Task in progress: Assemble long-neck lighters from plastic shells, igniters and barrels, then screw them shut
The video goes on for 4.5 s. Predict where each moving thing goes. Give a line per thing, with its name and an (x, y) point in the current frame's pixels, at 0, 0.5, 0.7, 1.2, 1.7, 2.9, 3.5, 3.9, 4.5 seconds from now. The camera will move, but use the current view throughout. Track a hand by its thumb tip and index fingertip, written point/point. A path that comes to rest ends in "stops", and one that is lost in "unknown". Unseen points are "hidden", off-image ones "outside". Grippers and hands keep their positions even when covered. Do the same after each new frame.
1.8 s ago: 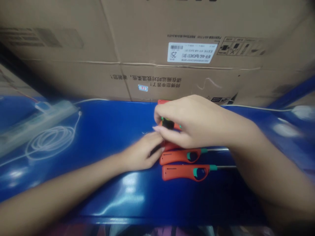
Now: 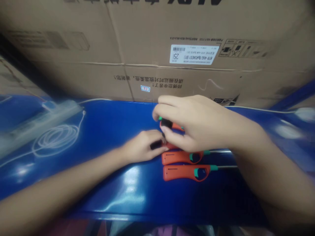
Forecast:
black, yellow and green screwdriver: (166, 123) (167, 123) (169, 122) (186, 109) (200, 98) (199, 99) (199, 98) (198, 101) (199, 102)
left hand: (167, 148)/(165, 146) (167, 148)/(165, 146) (167, 148)/(167, 145) (167, 146)/(167, 146) (167, 143)/(164, 144) (166, 144)/(164, 144) (153, 127)/(150, 128) (150, 126)/(148, 126) (150, 123)/(156, 123)
right hand: (164, 128)/(164, 124) (164, 129)/(162, 124) (165, 126)/(165, 123) (179, 112)/(177, 111) (193, 103)/(193, 104) (192, 105)/(198, 106) (192, 104)/(198, 105) (191, 107)/(199, 109) (193, 109)/(200, 111)

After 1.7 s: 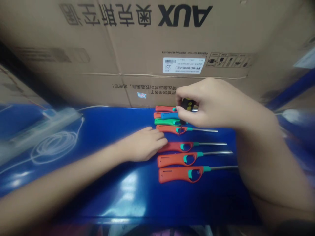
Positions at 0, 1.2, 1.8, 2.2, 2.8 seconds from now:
left hand: (162, 147)/(160, 147) (161, 147)/(159, 148) (149, 131)/(147, 132) (146, 130)/(145, 131) (146, 128)/(152, 128)
right hand: (182, 109)/(182, 110) (181, 111)/(187, 112) (183, 110)/(189, 111) (183, 112)/(190, 113) (184, 114)/(191, 116)

